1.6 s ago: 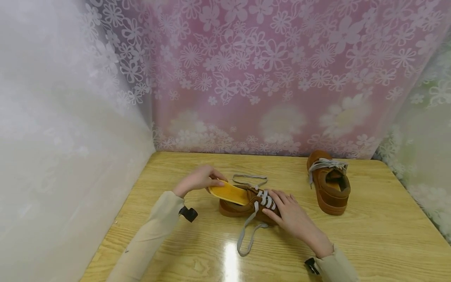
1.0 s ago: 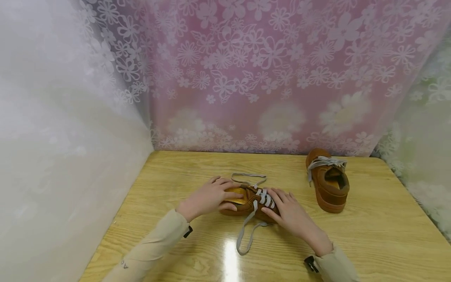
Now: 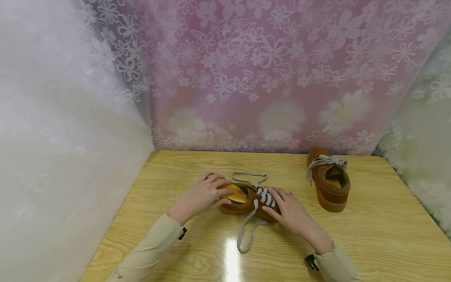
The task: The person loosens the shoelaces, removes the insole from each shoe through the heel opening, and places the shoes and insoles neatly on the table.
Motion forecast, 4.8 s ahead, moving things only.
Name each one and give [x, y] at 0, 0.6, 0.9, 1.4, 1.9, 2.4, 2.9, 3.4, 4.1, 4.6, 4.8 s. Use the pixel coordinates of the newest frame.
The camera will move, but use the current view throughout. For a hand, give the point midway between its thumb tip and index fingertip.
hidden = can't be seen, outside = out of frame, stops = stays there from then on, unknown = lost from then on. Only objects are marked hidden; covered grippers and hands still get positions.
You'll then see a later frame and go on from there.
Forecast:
yellow insole: [230, 193] [221, 189] [215, 188] [196, 180] [199, 195] [198, 202] [198, 197] [193, 190] [191, 186] stops
left hand: [237, 197] [237, 197] [230, 193] [210, 180] [207, 198] [206, 202] [208, 204] [204, 197] [201, 191] [212, 183] [225, 178]

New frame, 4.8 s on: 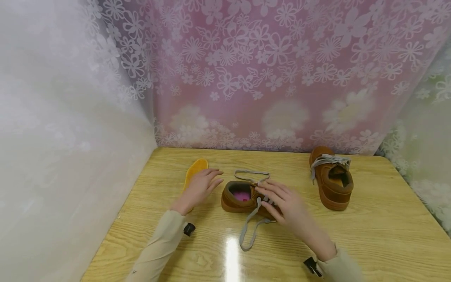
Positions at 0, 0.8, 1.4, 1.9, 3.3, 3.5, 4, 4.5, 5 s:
left hand: [228, 176] [252, 182] [251, 182] [249, 184] [248, 185] [248, 186] [250, 185] [248, 177] [252, 190]
right hand: [262, 197] [258, 236] [271, 214] [277, 203] [282, 192] stops

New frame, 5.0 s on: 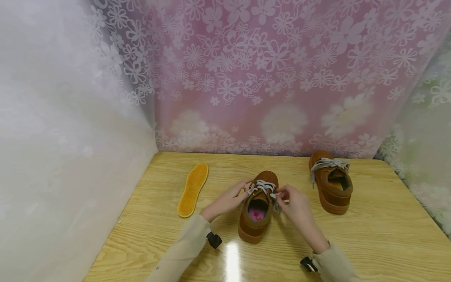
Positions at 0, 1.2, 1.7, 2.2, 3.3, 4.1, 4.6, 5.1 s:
brown shoe with pink footbed: [258, 205] [261, 204] [270, 198] [286, 185] [294, 178] stops
left hand: [252, 193] [261, 205] [272, 196] [289, 184] [296, 176] [283, 184] [313, 186] [339, 195]
right hand: [282, 195] [276, 194] [287, 186] [305, 173] [314, 163] [343, 158] [343, 164] [348, 168]

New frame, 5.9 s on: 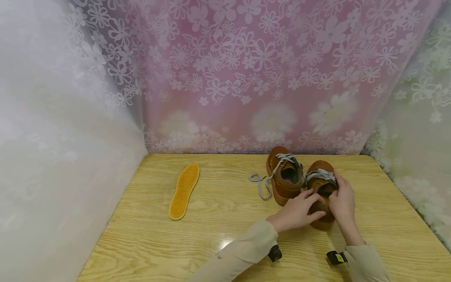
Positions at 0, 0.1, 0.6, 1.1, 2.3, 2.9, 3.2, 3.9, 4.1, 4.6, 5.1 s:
brown shoe with grey laces: [321, 194] [321, 195] [318, 203] [321, 204] [316, 214] [304, 218] [296, 219] [276, 220] [269, 219] [255, 216] [244, 211]
left hand: [329, 207] [328, 209] [317, 213] [316, 205] [305, 213] [290, 216] [282, 216] [259, 213] [252, 212] [239, 210] [229, 204]
right hand: [341, 181] [341, 183] [334, 185] [338, 171] [343, 190] [335, 197] [331, 201] [311, 215] [304, 219] [291, 217] [280, 213]

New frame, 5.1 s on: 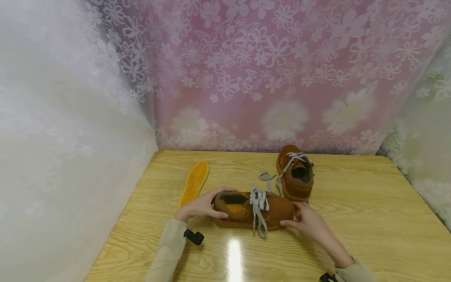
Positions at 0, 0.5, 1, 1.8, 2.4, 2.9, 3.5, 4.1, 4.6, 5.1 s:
left hand: [238, 202] [237, 197] [238, 195] [245, 187] [257, 204] [251, 197] [248, 191] [234, 183] [247, 195] [247, 197]
right hand: [290, 212] [288, 206] [270, 200] [266, 198] stops

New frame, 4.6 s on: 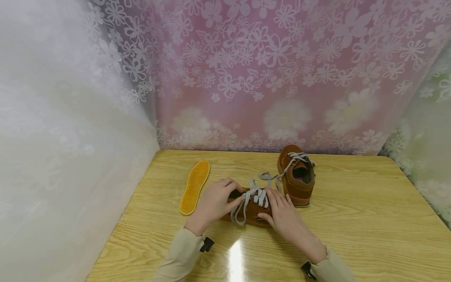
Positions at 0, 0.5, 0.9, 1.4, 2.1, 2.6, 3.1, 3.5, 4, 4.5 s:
left hand: [248, 195] [248, 197] [229, 196] [245, 194] [225, 188] [244, 193] [241, 194] [234, 189] [249, 196] [252, 171]

